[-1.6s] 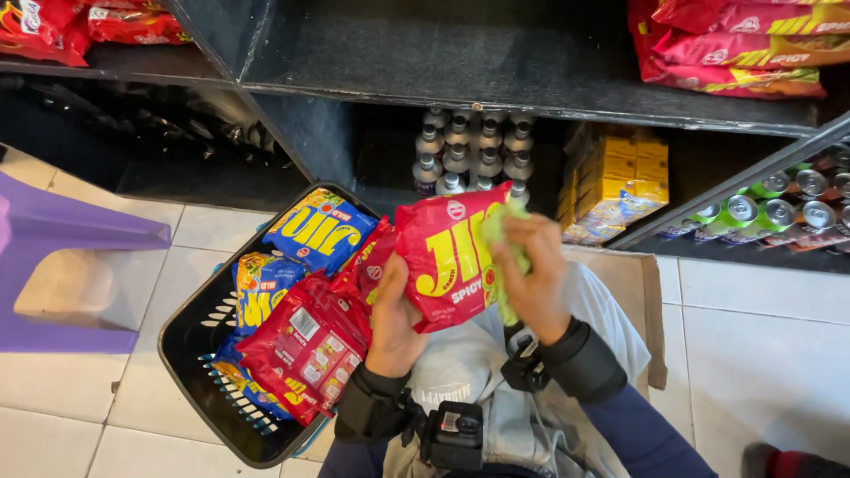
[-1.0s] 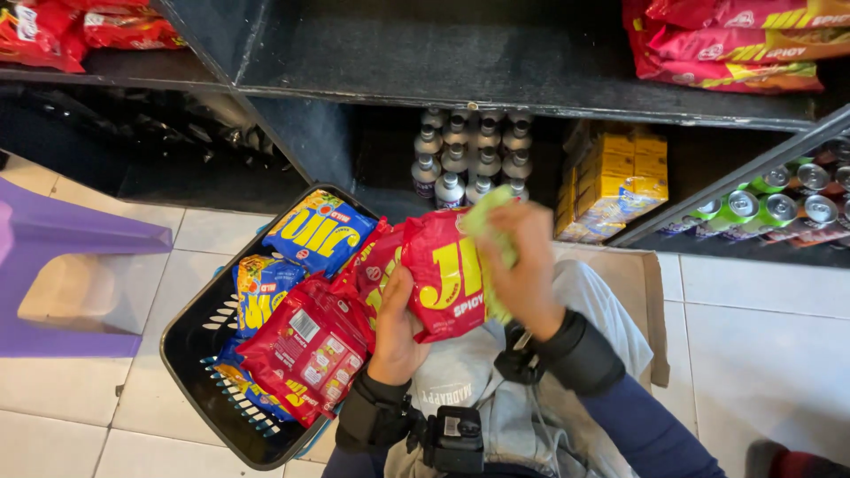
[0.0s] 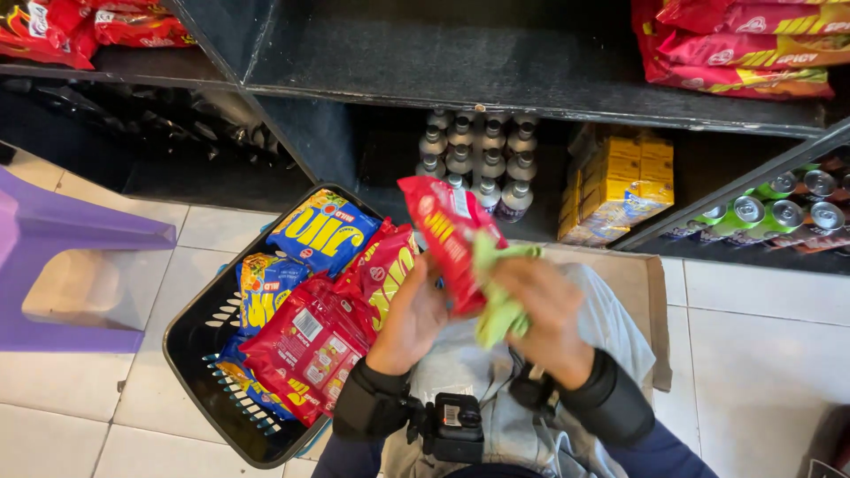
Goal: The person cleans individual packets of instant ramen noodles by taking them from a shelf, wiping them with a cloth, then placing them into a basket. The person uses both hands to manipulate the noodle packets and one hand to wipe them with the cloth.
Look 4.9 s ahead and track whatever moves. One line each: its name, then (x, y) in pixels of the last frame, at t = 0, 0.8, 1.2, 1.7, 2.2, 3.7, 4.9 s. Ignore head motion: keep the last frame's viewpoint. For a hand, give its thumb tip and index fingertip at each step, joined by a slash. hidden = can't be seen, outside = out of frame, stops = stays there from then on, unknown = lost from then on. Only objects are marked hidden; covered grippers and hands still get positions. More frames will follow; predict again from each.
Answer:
green cleaning cloth: (499, 289) (498, 259) (532, 241) (492, 260) (488, 280) (458, 295) (375, 306)
red Jin Spicy ramen packet: (452, 239) (454, 278) (466, 284) (457, 297) (457, 256) (392, 271) (300, 302)
left hand: (421, 263)/(452, 245) (476, 331)/(473, 288) (471, 335)/(459, 287) (479, 331)/(466, 281) (451, 313)/(450, 276) (380, 290)/(379, 256) (303, 342)/(271, 341)
right hand: (487, 302)/(500, 264) (454, 310)/(461, 256) (504, 247)/(511, 223) (519, 284)/(520, 247) (479, 317)/(467, 283) (449, 323)/(434, 286) (367, 344)/(327, 318)

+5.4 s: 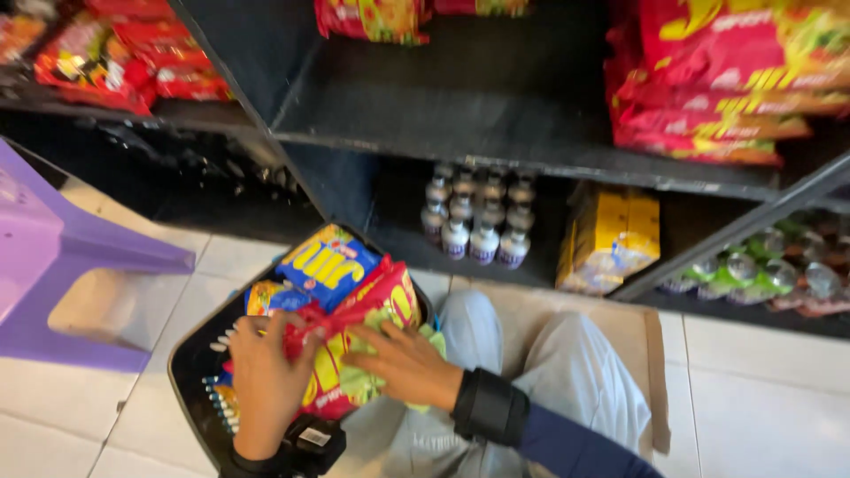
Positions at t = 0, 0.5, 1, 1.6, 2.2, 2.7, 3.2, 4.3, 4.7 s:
green cleaning cloth: (379, 356) (371, 363) (340, 360) (356, 374) (328, 397) (352, 382) (370, 358) outside outside
red Jin Spicy ramen packet: (332, 356) (318, 354) (298, 358) (307, 371) (165, 414) (210, 384) (196, 373) hidden hidden
left hand: (320, 333)/(298, 325) (333, 394)/(320, 324) (306, 391)/(281, 332) (326, 405)/(286, 354) (187, 444)/(164, 458) (227, 398)/(174, 397) (228, 387)/(199, 355) outside outside
right hand: (386, 382)/(343, 358) (392, 383)/(339, 366) (365, 369)/(307, 360) (381, 380)/(332, 368) (344, 408)/(301, 374) (360, 394)/(322, 356) (380, 372)/(349, 331) outside outside

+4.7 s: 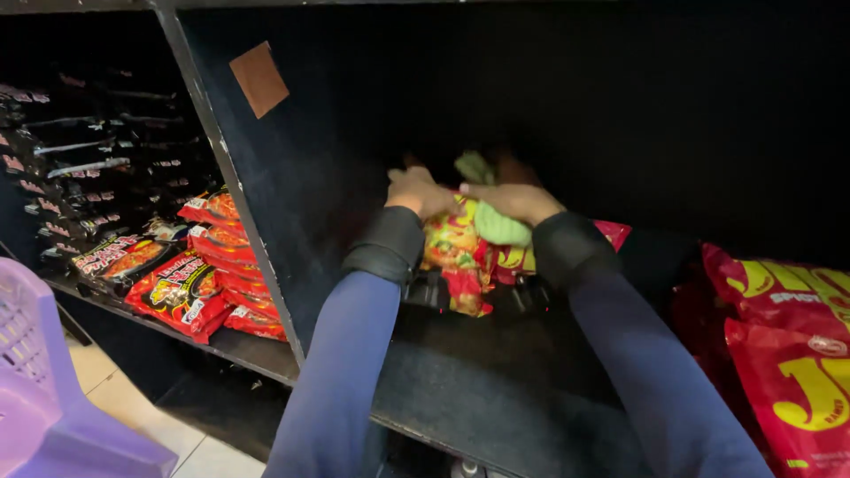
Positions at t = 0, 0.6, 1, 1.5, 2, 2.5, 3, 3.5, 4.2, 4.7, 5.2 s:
green cleaning cloth: (494, 212) (489, 245) (542, 259) outside outside outside outside outside outside outside outside
red Jin Spicy ramen packet: (454, 223) (458, 254) (471, 268) outside outside outside outside outside outside outside outside
left hand: (459, 209)/(425, 190) (454, 265)/(397, 209) (421, 259)/(411, 229) outside outside outside outside outside outside outside outside
right hand: (469, 188)/(499, 166) (475, 258)/(493, 204) (523, 277)/(533, 228) outside outside outside outside outside outside outside outside

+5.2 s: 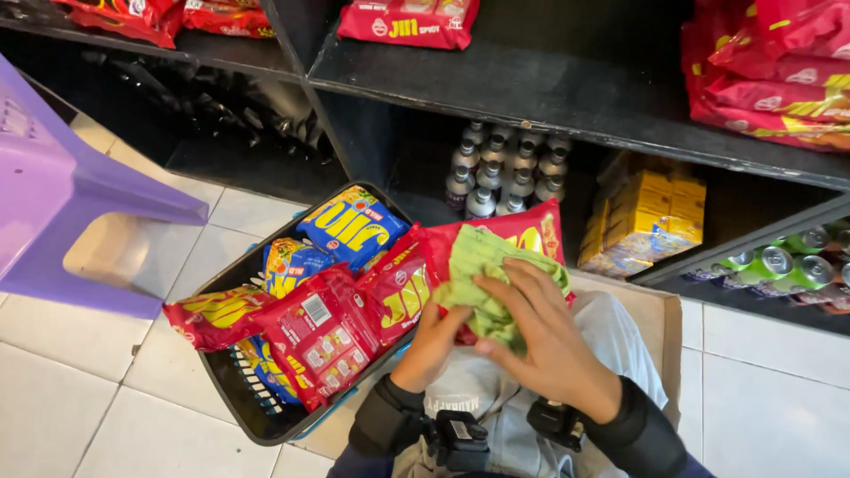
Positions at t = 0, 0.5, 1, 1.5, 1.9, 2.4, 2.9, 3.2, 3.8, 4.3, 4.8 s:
green cleaning cloth: (489, 279) (504, 284) (494, 270) (496, 272) (511, 275) (499, 279) (497, 291) (510, 264) (545, 244) (559, 315) (494, 320)
red Jin Spicy ramen packet: (494, 252) (464, 251) (466, 258) (469, 259) (471, 281) (474, 277) (471, 265) (458, 268) (454, 269) (476, 282) (483, 249)
left hand: (471, 313)/(468, 285) (460, 298)/(454, 275) (463, 309)/(460, 283) (473, 330)/(460, 276) (476, 324)/(464, 283) (470, 326)/(461, 286) (429, 294)/(462, 283) (424, 293)/(448, 272) (411, 289)/(439, 267) (419, 279)/(434, 265) (460, 312)/(477, 277)
right hand: (483, 333)/(487, 276) (563, 317)/(537, 291) (478, 326)/(486, 276) (501, 334)/(494, 300) (543, 281)/(554, 264) (489, 308)/(499, 273) (473, 327)/(466, 307) (494, 288)/(498, 267) (533, 257)/(542, 243) (524, 323)/(528, 268) (498, 351)/(488, 315)

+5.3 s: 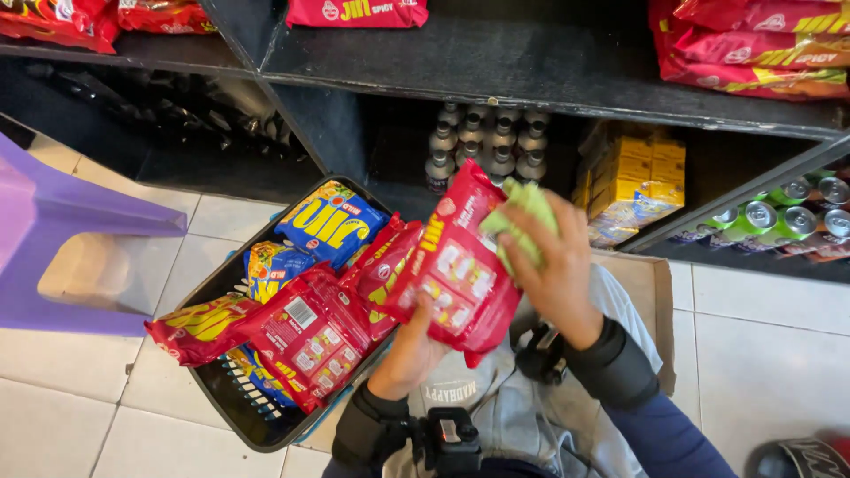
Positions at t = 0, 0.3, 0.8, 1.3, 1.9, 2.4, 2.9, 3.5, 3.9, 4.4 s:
green cleaning cloth: (523, 223) (454, 300) (482, 212) (499, 217) (512, 224) (476, 266) (432, 307) (334, 332) (290, 371) (320, 367)
red Jin Spicy ramen packet: (458, 266) (454, 237) (461, 274) (450, 276) (453, 274) (444, 279) (351, 280) (265, 357) (260, 342) (282, 346)
left hand: (415, 291)/(453, 269) (411, 292)/(454, 275) (399, 298)/(454, 267) (448, 343)/(440, 284) (447, 346)/(436, 289) (436, 350)/(427, 284) (369, 336)/(311, 265) (301, 373)/(238, 337) (283, 375)/(249, 329) (272, 382)/(260, 362)
right hand: (489, 268)/(487, 231) (446, 321)/(433, 286) (474, 242)/(464, 201) (479, 255)/(467, 223) (496, 249)/(485, 213) (463, 320)/(447, 301) (423, 345)/(401, 299) (326, 351)/(316, 306) (327, 390)/(268, 371) (333, 377)/(315, 373)

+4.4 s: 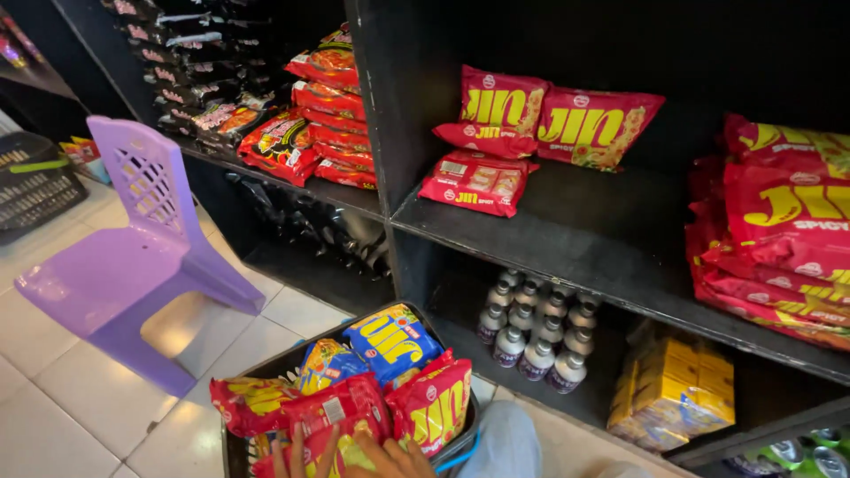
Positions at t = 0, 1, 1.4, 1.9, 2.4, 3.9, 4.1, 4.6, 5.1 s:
green cleaning cloth: (359, 454) (354, 383) (356, 386) (461, 295) (545, 119) (600, 370) (522, 414) (510, 419) (531, 394)
red Jin Spicy ramen packet: (335, 418) (327, 364) (325, 372) hidden hidden (361, 350) stops
red Jin Spicy ramen packet: (486, 137) (486, 137) (486, 137) (486, 137) (521, 138) (541, 387) (558, 398) (544, 412) (499, 400)
left hand: (309, 452)/(313, 426) (337, 415)/(327, 366) (345, 418)/(329, 360) (432, 339)/(422, 286) (496, 146)/(474, 121) (527, 411)/(522, 360) (511, 435)/(502, 379) (497, 455)/(498, 407) (479, 442)/(461, 393)
right hand: (365, 471)/(352, 459) (371, 406)/(345, 373) (379, 403)/(350, 370) (471, 320)/(443, 287) (539, 146)/(540, 105) (573, 376)/(621, 354) (517, 427)/(525, 401) (500, 434)/(503, 404) (523, 405)/(525, 386)

